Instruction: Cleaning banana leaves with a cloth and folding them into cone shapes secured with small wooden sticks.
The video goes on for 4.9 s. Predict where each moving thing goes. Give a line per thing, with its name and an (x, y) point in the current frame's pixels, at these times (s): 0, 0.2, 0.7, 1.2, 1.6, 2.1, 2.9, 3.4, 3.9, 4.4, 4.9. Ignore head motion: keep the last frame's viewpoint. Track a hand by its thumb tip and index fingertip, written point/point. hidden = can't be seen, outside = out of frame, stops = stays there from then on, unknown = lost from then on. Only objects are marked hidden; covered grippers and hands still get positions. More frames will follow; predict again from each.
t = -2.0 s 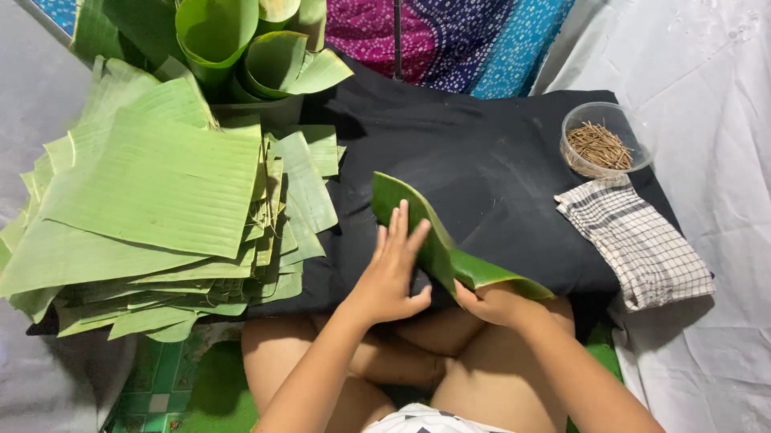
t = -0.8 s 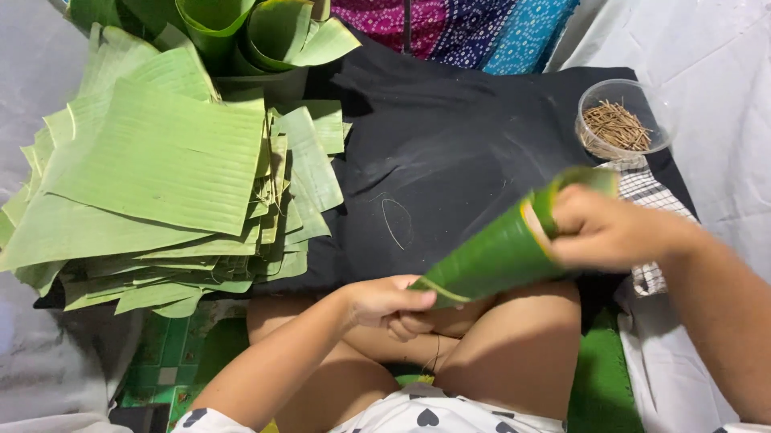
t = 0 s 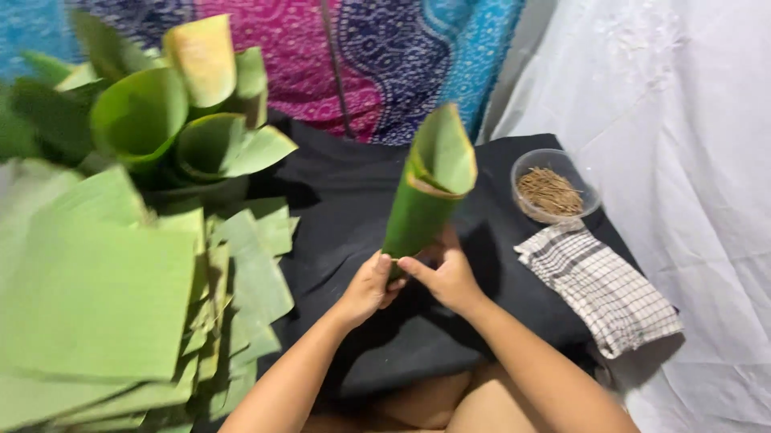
banana leaf sheet: (428, 192) (392, 192) (354, 194) (363, 194) (365, 195) (371, 195) (366, 194) (366, 194) (363, 191) (362, 189) (351, 187)
clear plastic tub of wooden sticks: (554, 188) (554, 188) (554, 188) (554, 188) (554, 188) (554, 188) (453, 207) stops
left hand: (383, 248)/(406, 259) (364, 242)/(394, 254) (340, 237)/(374, 243) (345, 235)/(379, 243) (346, 235)/(381, 245) (349, 234)/(384, 245) (344, 234)/(378, 244) (343, 234)/(378, 245) (338, 232)/(377, 243) (337, 232)/(375, 242) (330, 229)/(373, 246)
right hand: (403, 261)/(424, 219) (447, 235)/(449, 212) (538, 215)/(539, 203) (538, 197)/(535, 197) (537, 197)/(535, 190) (529, 202)/(529, 199) (444, 261)/(438, 249) (444, 249)/(457, 243) (455, 236)/(452, 234) (457, 233)/(450, 222) (371, 223)/(381, 228)

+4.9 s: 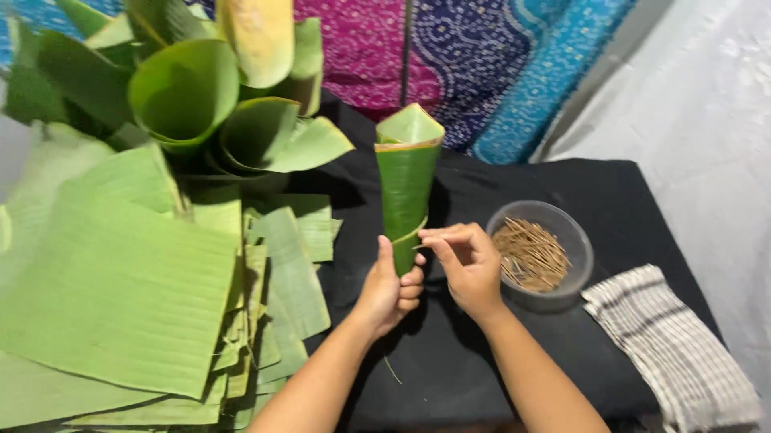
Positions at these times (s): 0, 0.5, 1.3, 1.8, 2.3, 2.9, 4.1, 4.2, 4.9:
banana leaf sheet: (406, 189) (403, 186) (407, 183) (413, 183) (421, 191) (418, 190) (420, 194) (417, 191) (426, 189)
left hand: (375, 234)/(421, 261) (376, 231)/(419, 257) (382, 234)/(420, 254) (391, 234)/(425, 251) (399, 235)/(435, 259) (403, 240)/(438, 267) (411, 253)/(439, 264) (411, 251)/(441, 258) (401, 247)/(410, 239)

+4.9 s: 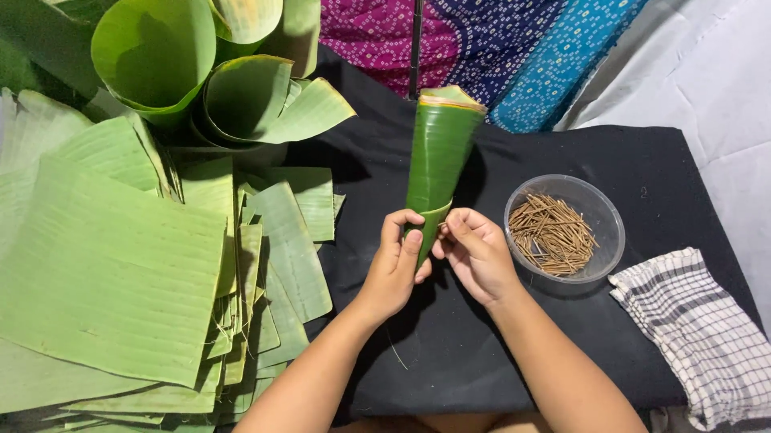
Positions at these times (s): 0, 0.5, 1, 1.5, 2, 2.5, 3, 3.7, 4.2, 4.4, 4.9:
banana leaf sheet: (438, 166) (442, 164) (459, 151) (435, 171) (447, 158) (448, 157) (447, 156) (452, 160) (454, 158) (451, 162) (448, 167)
left hand: (411, 231)/(420, 222) (441, 249)/(420, 209) (420, 227)/(416, 233) (435, 244)/(413, 216) (414, 230)/(432, 220) (416, 230)/(428, 215) stops

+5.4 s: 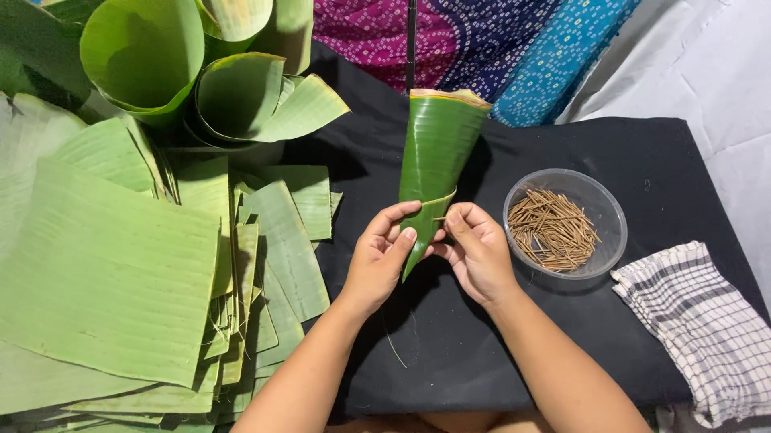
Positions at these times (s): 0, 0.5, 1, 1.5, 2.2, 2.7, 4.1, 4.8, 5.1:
banana leaf sheet: (436, 166) (429, 157) (439, 155) (435, 150) (494, 209) (547, 263) (461, 417) (515, 375) (532, 425)
left hand: (413, 228)/(418, 201) (411, 232)/(397, 205) (417, 241)/(396, 189) (425, 246)/(394, 188) (400, 249)/(391, 210) (411, 270)/(424, 222) outside outside/(515, 381) (463, 425)/(530, 378)
right hand: (449, 212)/(445, 218) (469, 205)/(467, 211) (460, 223)/(460, 227) (499, 204)/(496, 206) (637, 187)/(621, 221) (509, 288)/(497, 301) (482, 428)/outside outside outside

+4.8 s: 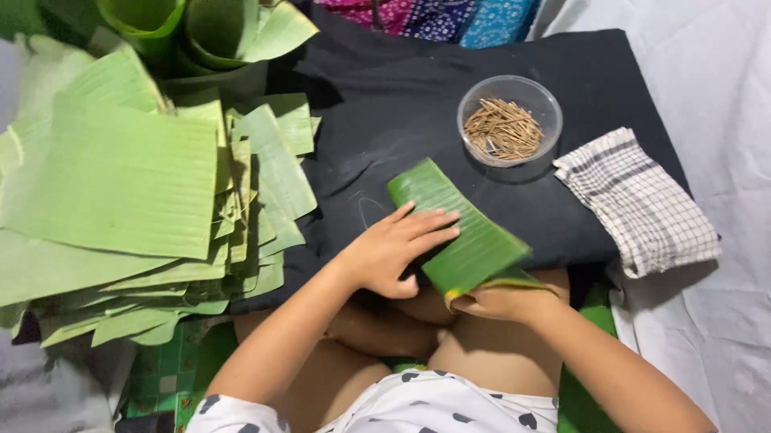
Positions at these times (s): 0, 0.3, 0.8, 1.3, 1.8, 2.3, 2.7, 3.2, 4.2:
banana leaf sheet: (464, 238) (469, 255) (465, 298) (386, 216) (366, 230) (385, 265) (386, 262) (387, 248) (421, 244)
left hand: (412, 279)/(458, 230) (425, 274)/(466, 222) (398, 359)/(446, 245) (362, 260)/(373, 246) (366, 309)/(370, 301) (371, 346)/(373, 338) (372, 342)/(373, 337) (373, 311)/(378, 303) (346, 262)/(328, 257)
right hand: (450, 297)/(468, 299) (466, 311)/(481, 323) (487, 371)/(493, 371) (524, 219)/(505, 217) (501, 139)/(498, 118) (365, 146)/(360, 153) (373, 150)/(365, 157) (425, 226)/(447, 192) (448, 287)/(433, 275)

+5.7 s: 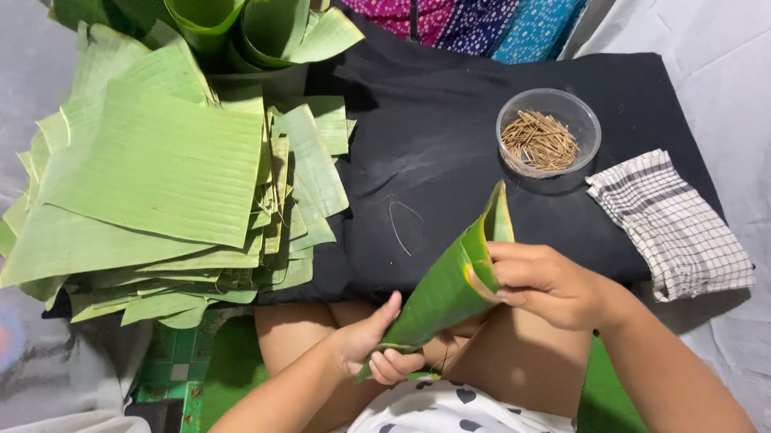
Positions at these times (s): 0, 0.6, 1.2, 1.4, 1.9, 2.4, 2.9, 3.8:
banana leaf sheet: (448, 286) (451, 250) (457, 251) (469, 244) (420, 123) (451, 70) stops
left hand: (394, 289)/(385, 351) (407, 309)/(454, 299) (420, 327)/(435, 313) (435, 319)/(448, 308) (404, 195)/(422, 201) (447, 119)/(471, 121) stops
right hand: (506, 299)/(488, 297) (477, 288)/(489, 204) (488, 270)/(495, 200) (495, 275)/(504, 205) (588, 152)/(598, 140) (525, 159)/(535, 164) (516, 153)/(522, 160) (519, 133)/(516, 127)

